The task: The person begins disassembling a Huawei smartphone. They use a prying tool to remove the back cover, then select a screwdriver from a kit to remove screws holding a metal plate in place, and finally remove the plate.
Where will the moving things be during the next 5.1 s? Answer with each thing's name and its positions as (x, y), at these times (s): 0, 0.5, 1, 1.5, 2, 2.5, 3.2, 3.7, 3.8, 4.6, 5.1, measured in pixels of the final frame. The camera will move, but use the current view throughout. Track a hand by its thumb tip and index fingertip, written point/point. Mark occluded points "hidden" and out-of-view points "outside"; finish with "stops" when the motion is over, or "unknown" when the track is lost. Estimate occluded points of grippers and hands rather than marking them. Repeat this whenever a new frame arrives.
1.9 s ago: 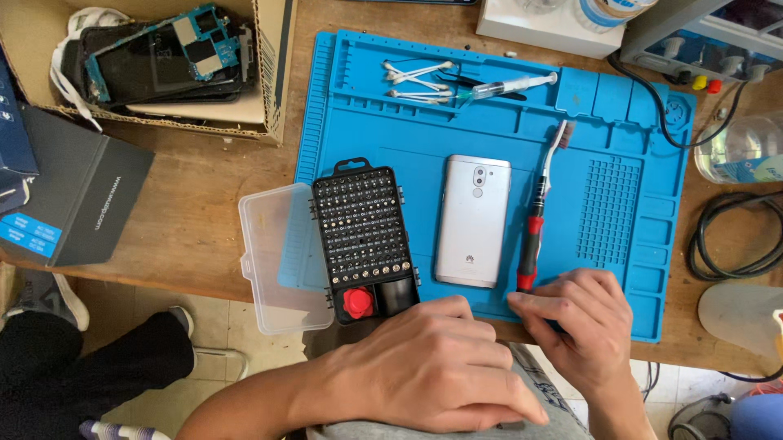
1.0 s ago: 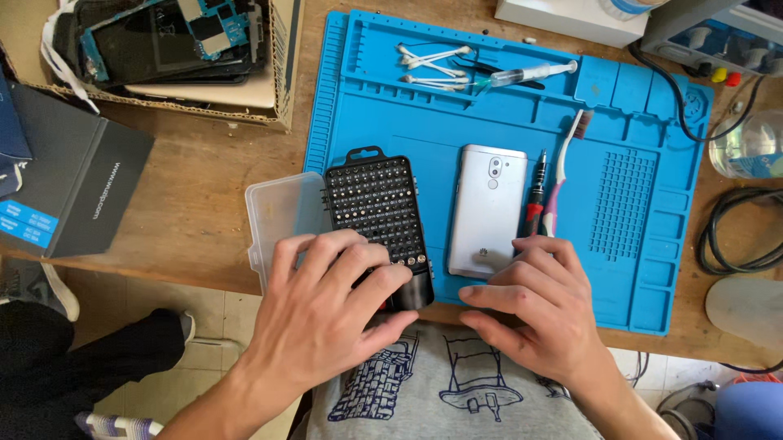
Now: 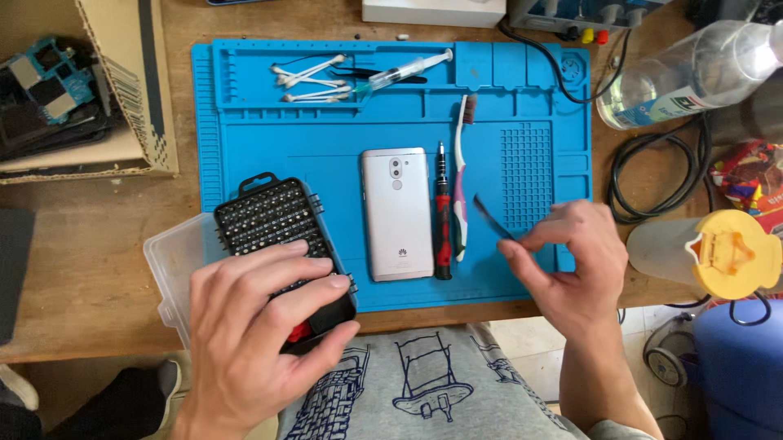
black screwdriver kit case with clear lids: (281, 257) (281, 257) (290, 268) (282, 269) (285, 271) (289, 271) (280, 272) stops
thin metal pry card: (494, 220) (490, 200) stops
left hand: (356, 314)/(342, 283) (297, 347)/(278, 274) (203, 392)/(103, 373) (330, 359)/(309, 291) (330, 329)/(274, 267) (290, 290)/(279, 244) (200, 79)/outside (202, 73)/outside (204, 75)/outside (216, 87)/outside (342, 251)/(336, 243)
right hand: (505, 237)/(527, 245) (452, 356)/(488, 319) (373, 319)/(388, 296) (367, 328)/(378, 300) (345, 334)/(330, 272) (344, 337)/(329, 272) (365, 332)/(354, 294) (367, 325)/(356, 294) (367, 325)/(356, 293) (365, 325)/(356, 297) (358, 336)/(353, 308)

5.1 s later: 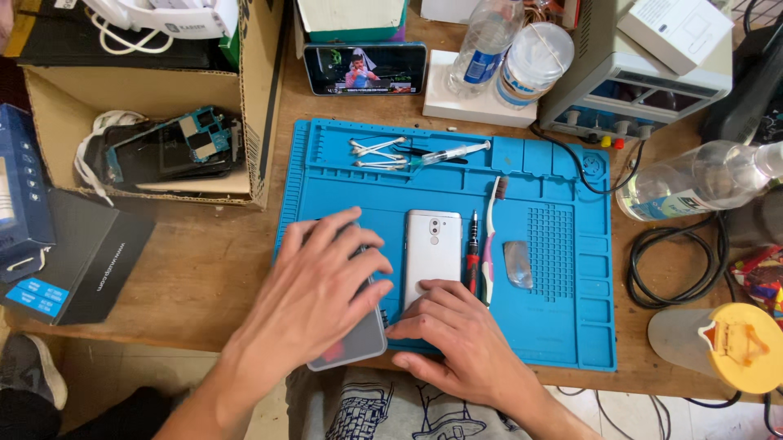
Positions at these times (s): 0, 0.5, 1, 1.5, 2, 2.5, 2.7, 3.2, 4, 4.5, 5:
black screwdriver kit case with clear lids: (336, 296) (336, 293) (335, 291) (333, 294) (333, 294) (333, 294) (333, 294) (333, 294) (335, 294) (318, 290) (312, 290)
left hand: (388, 283)/(383, 277) (404, 283)/(385, 290) (408, 272)/(391, 278) (361, 195)/(363, 136) (310, 133)/(324, 66) (309, 132)/(322, 62) (308, 129)/(322, 62) (307, 131)/(321, 63) (404, 283)/(382, 286) (360, 286)/(353, 298) (190, 334)/(205, 292)
right hand: (393, 355)/(389, 334) (390, 347)/(389, 334) (397, 348)/(389, 331) (388, 325)/(383, 320) (395, 349)/(390, 341) (397, 349)/(390, 341) (396, 349)/(389, 341) (394, 351)/(390, 342) (386, 357)/(384, 352) (398, 346)/(396, 337) (369, 331)/(371, 315)

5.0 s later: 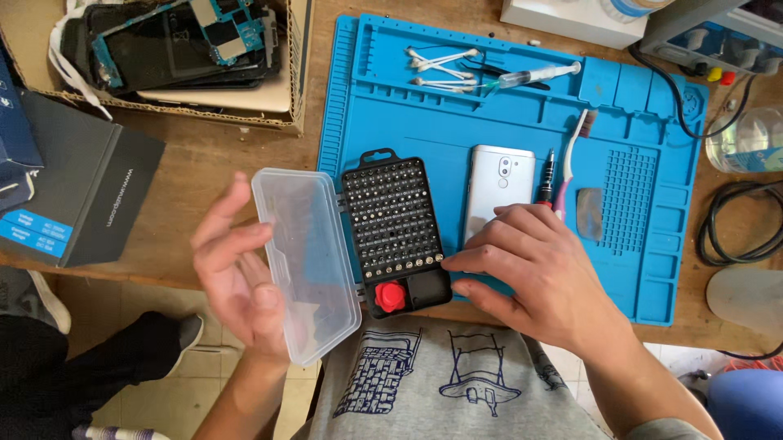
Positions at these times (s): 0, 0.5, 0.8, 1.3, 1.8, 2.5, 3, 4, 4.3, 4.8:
small red triangular pick: (390, 296) (381, 297) (388, 302) (392, 301) (398, 305) (442, 286) (468, 205) (441, 195) stops
left hand: (265, 290)/(266, 237) (269, 320)/(297, 237) (282, 306)/(298, 237) (296, 302)/(309, 235) (300, 303)/(317, 233) (299, 301)/(317, 232) (305, 304)/(323, 232) (284, 304)/(307, 240) (378, 309)/(396, 242) (467, 336)/(462, 266)
right hand: (454, 285)/(450, 266) (389, 319)/(383, 286) (396, 311)/(392, 286) (395, 309)/(407, 293) (398, 309)/(410, 294) (446, 292)/(451, 296) (472, 208)/(493, 223) (430, 260)/(448, 232) (497, 243)/(484, 221) (497, 298)/(472, 213)

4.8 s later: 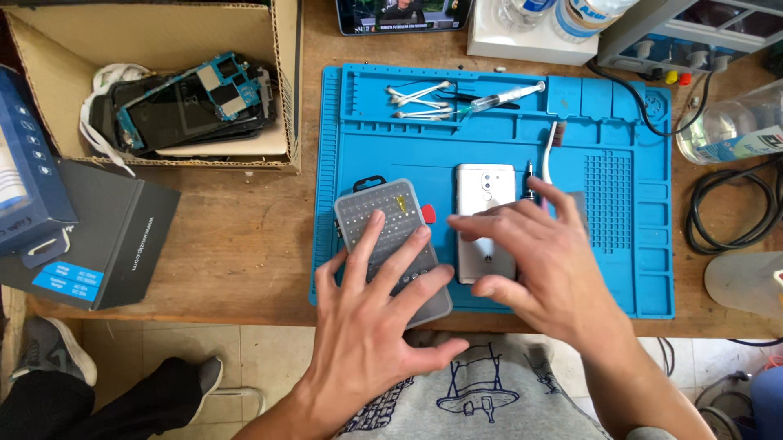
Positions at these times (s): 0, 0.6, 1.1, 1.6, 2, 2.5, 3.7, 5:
black screwdriver kit case with clear lids: (391, 254) (386, 267) (359, 259) (386, 264) (368, 263) (368, 266) (369, 261) (373, 268)
red square magnetizer block: hidden hidden (390, 317) (420, 315) (411, 309) (414, 313) (384, 313) hidden
small red triangular pick: hidden hidden (393, 273) (420, 266) (409, 263) (410, 271) hidden hidden
left hand: (465, 339)/(451, 273) (412, 341)/(397, 297) (308, 348)/(312, 294) (338, 330)/(333, 302) (337, 345)/(311, 297) (341, 350)/(300, 295) (262, 305)/(267, 247) (230, 311)/(236, 256)
right hand: (479, 294)/(455, 223) (428, 309)/(422, 268) (428, 290)/(388, 249) (446, 269)/(433, 246) (434, 289)/(416, 246) (429, 277)/(417, 249) (415, 325)/(416, 311) (385, 327)/(386, 313)

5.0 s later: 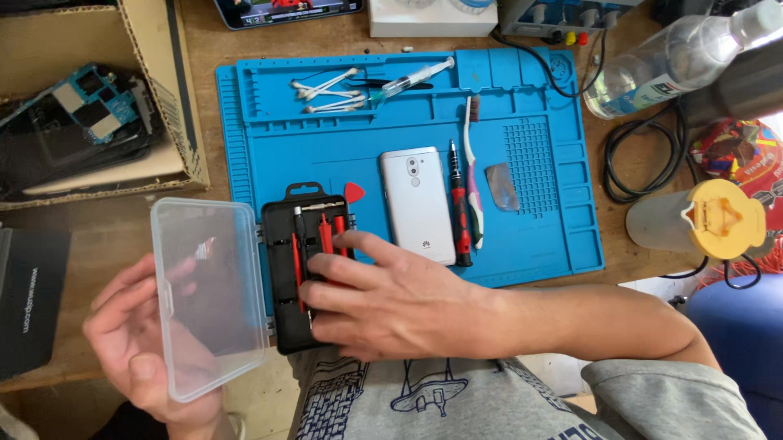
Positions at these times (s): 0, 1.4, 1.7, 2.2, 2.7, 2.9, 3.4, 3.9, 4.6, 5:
red square magnetizer block: hidden (357, 119) (349, 140) stops
large red triangular pick: hidden (355, 318) (355, 318) (355, 318) (355, 318) (355, 318) (344, 326) (343, 338) (360, 301) (352, 310)
left hand: (142, 355)/(148, 289) (143, 354)/(158, 283) (146, 353)/(157, 285) (204, 339)/(187, 283) (189, 338)/(182, 281) (168, 338)/(167, 278) (183, 325)/(179, 276) (195, 322)/(182, 277) (197, 318)/(184, 278) (199, 315)/(184, 278)
right hand: (332, 334)/(331, 319) (364, 132)/(361, 94) (355, 140)/(352, 127) (351, 158)/(363, 122) (352, 159)/(347, 113) (358, 264)/(360, 243) (346, 354)/(344, 311) (343, 348)/(349, 333) (368, 286)/(371, 294) (360, 302)/(372, 303)

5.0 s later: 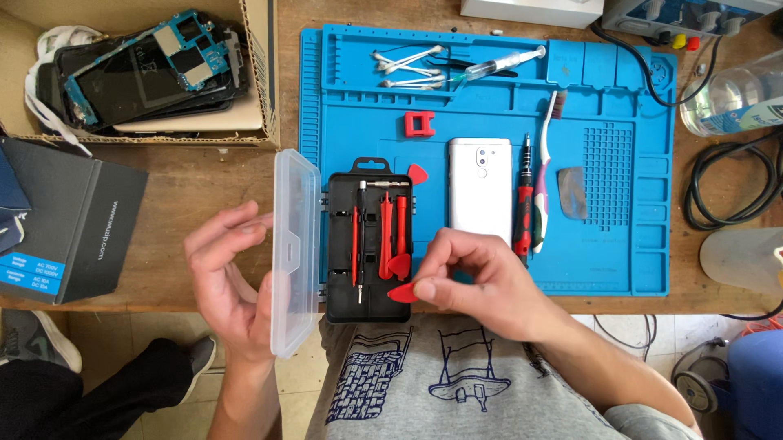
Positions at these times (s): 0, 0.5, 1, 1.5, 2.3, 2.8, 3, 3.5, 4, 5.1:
black screwdriver kit case with clear lids: (368, 248) (368, 247) (370, 245) (370, 245) (384, 244) (378, 248) (375, 250) (340, 250) (355, 267) (370, 237)
large red triangular pick: (403, 293) (391, 300) (391, 300) (391, 300) (391, 300) (391, 300) (391, 300) (331, 306) hidden hidden
small red triangular pick: (400, 265) (400, 265) (401, 265) (392, 290) hidden hidden hidden hidden hidden hidden
left hand: (269, 273)/(257, 236) (273, 272)/(259, 233) (275, 270)/(260, 233) (275, 271)/(264, 233) (383, 330)/(385, 266) (425, 326)/(433, 266) (429, 312)/(425, 266) (359, 299)/(342, 253) (313, 328)/(312, 254) (319, 289)/(321, 233)
right hand: (417, 286)/(428, 289) (421, 276)/(423, 272) (414, 280)/(413, 258) (407, 286)/(405, 270) (453, 353)/(487, 327) (543, 286)/(555, 287) (539, 267)/(548, 257) (525, 267)/(537, 251) (503, 287)/(503, 274) (434, 309)/(422, 257)

